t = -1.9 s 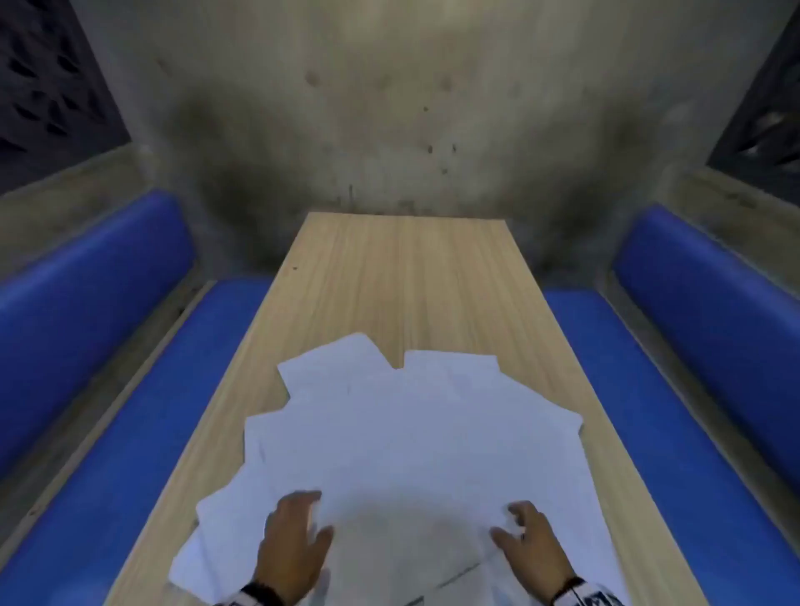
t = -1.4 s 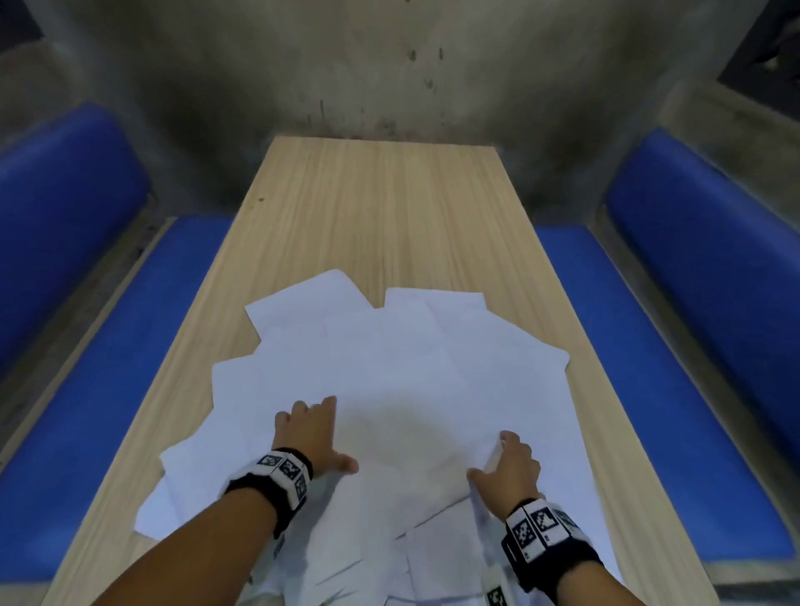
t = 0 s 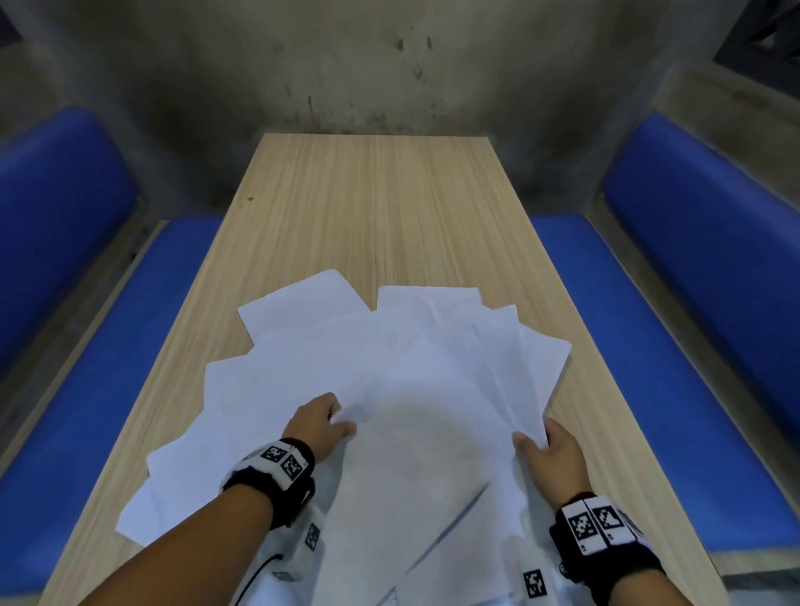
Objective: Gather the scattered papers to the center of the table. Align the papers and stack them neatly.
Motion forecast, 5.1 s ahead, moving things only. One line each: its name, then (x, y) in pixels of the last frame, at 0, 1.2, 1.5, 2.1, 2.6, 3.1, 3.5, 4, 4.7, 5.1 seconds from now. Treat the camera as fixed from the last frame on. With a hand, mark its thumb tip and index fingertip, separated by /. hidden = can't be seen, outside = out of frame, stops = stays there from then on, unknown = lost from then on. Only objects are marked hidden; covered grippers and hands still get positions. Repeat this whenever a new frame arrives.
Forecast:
white paper sheets: (412, 444) (497, 417) (416, 455) (384, 461) (400, 455) (396, 444) (395, 442) (402, 438) (418, 441) (429, 419)
left hand: (352, 427)/(332, 422) (385, 419)/(389, 394) (369, 435)/(362, 415) (267, 437)/(261, 442) (320, 456)/(307, 398) (274, 421)/(266, 397) (267, 395)/(253, 360) (294, 388)/(282, 387) (350, 435)/(354, 422) (292, 418)/(291, 399)
right hand: (518, 434)/(518, 434) (572, 393)/(561, 370) (482, 455)/(478, 434) (493, 462)/(488, 451) (493, 464)/(485, 454) (507, 470)/(499, 452) (508, 472)/(505, 447) (508, 468)/(502, 450) (508, 468)/(506, 445) (542, 442)/(540, 422)

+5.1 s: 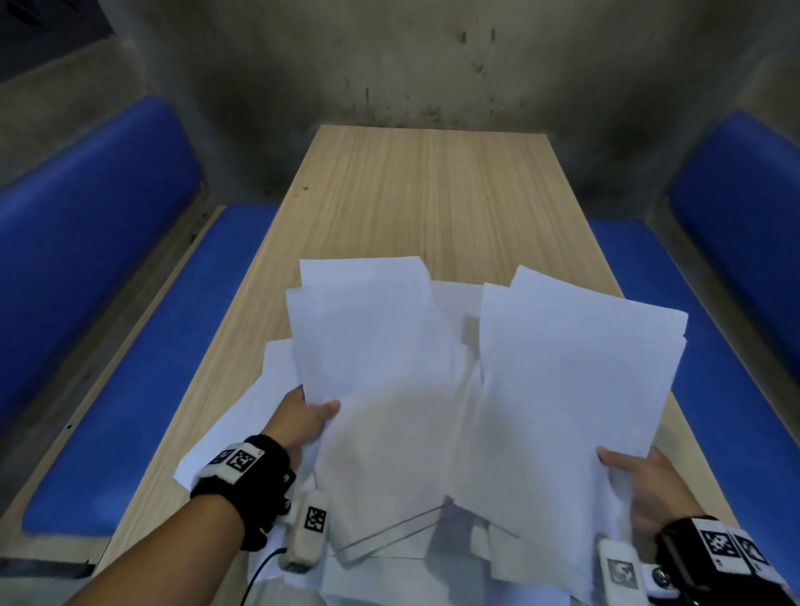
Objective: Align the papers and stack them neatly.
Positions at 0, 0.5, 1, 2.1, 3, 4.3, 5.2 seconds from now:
white paper sheets: (475, 419) (435, 432) (438, 439) (452, 436) (438, 416) (503, 420) (510, 414)
left hand: (340, 403)/(339, 384) (388, 400)/(383, 374) (308, 409)/(260, 384) (313, 417)/(312, 403) (326, 395)/(324, 367) (424, 379)/(413, 384) (352, 403)/(360, 409)
right hand: (593, 455)/(591, 434) (483, 426)/(489, 403) (539, 475)/(538, 456) (534, 469)/(550, 452) (550, 456)/(545, 427) (548, 451)/(550, 435) (579, 441)/(579, 445)

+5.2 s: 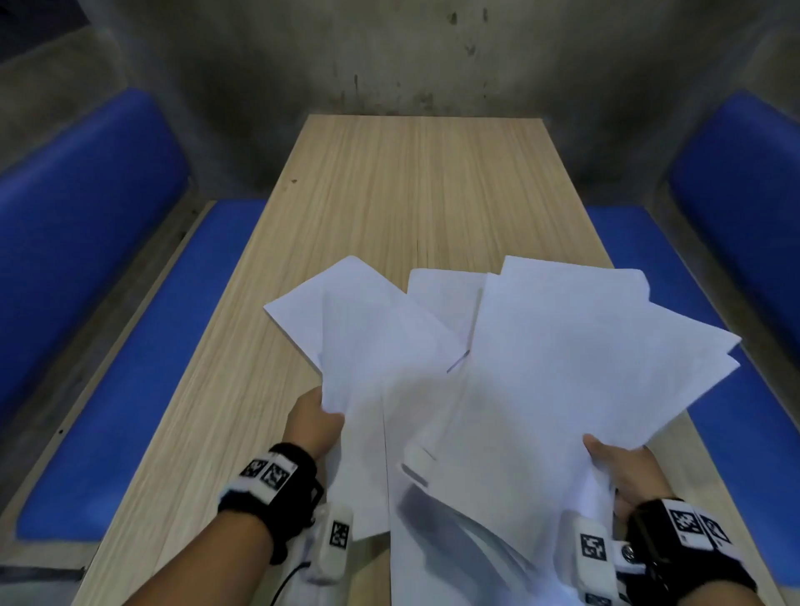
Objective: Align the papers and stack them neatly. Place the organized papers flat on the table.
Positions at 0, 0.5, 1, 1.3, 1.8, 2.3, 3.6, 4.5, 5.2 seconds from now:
white paper sheets: (506, 412) (520, 422) (483, 389) (467, 394) (467, 405) (464, 374) (454, 317) (462, 341) (441, 356)
left hand: (343, 405)/(351, 411) (410, 422)/(415, 413) (349, 364)/(333, 353) (342, 347)/(314, 304) (395, 354)/(381, 353) (414, 354)/(408, 338) (386, 337)/(366, 295) (431, 262)/(434, 270) (344, 388)/(331, 365)
right hand: (578, 438)/(579, 442) (561, 469)/(563, 487) (552, 401)/(562, 406) (545, 409)/(554, 415) (530, 399)/(526, 388) (521, 368)/(522, 346) (524, 351)/(545, 308) (541, 357)/(585, 317) (524, 382)/(540, 356)

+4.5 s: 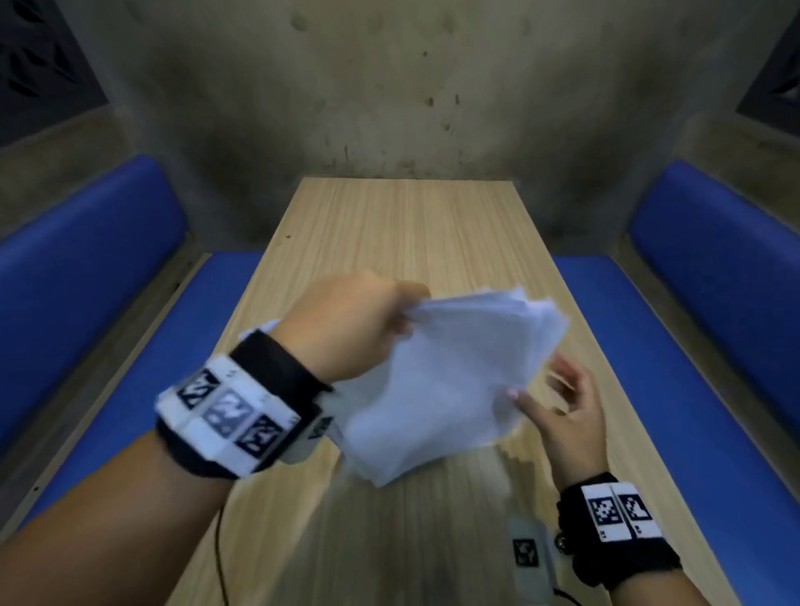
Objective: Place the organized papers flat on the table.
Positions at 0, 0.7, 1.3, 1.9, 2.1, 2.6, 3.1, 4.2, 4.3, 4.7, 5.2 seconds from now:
white paper sheets: (438, 381) (421, 395) (414, 402) (421, 407) (421, 380) (415, 413) (420, 398) (426, 392) (426, 391) (424, 380) (427, 383)
left hand: (407, 314)/(410, 321) (334, 427)/(322, 406) (316, 372)/(319, 350) (322, 393)/(322, 380) (315, 394)/(311, 373) (310, 408)/(303, 383) (407, 357)/(418, 357) (350, 337)/(359, 302) (342, 341)/(357, 303) (346, 387)/(354, 371) (353, 413)/(350, 390)
right hand: (509, 394)/(545, 358) (497, 419)/(509, 394) (507, 378)/(507, 348) (508, 403)/(512, 388) (514, 399)/(530, 373) (508, 420)/(516, 394) (500, 373)/(498, 370) (510, 348)/(505, 302) (514, 349)/(510, 303) (493, 387)/(490, 363) (487, 416)/(492, 375)

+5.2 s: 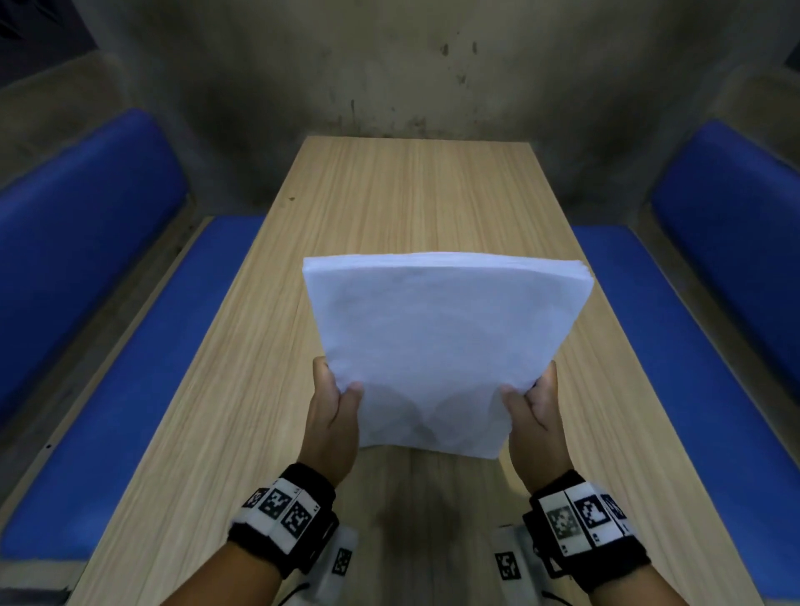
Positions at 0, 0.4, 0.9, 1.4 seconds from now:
white paper sheets: (440, 352) (433, 359) (349, 382) (347, 394)
left hand: (360, 382)/(357, 357) (358, 401)/(358, 382) (281, 400)/(273, 378) (286, 404)/(280, 382)
right hand: (503, 388)/(509, 345) (491, 404)/(496, 369) (411, 395)/(423, 386) (404, 413)/(411, 393)

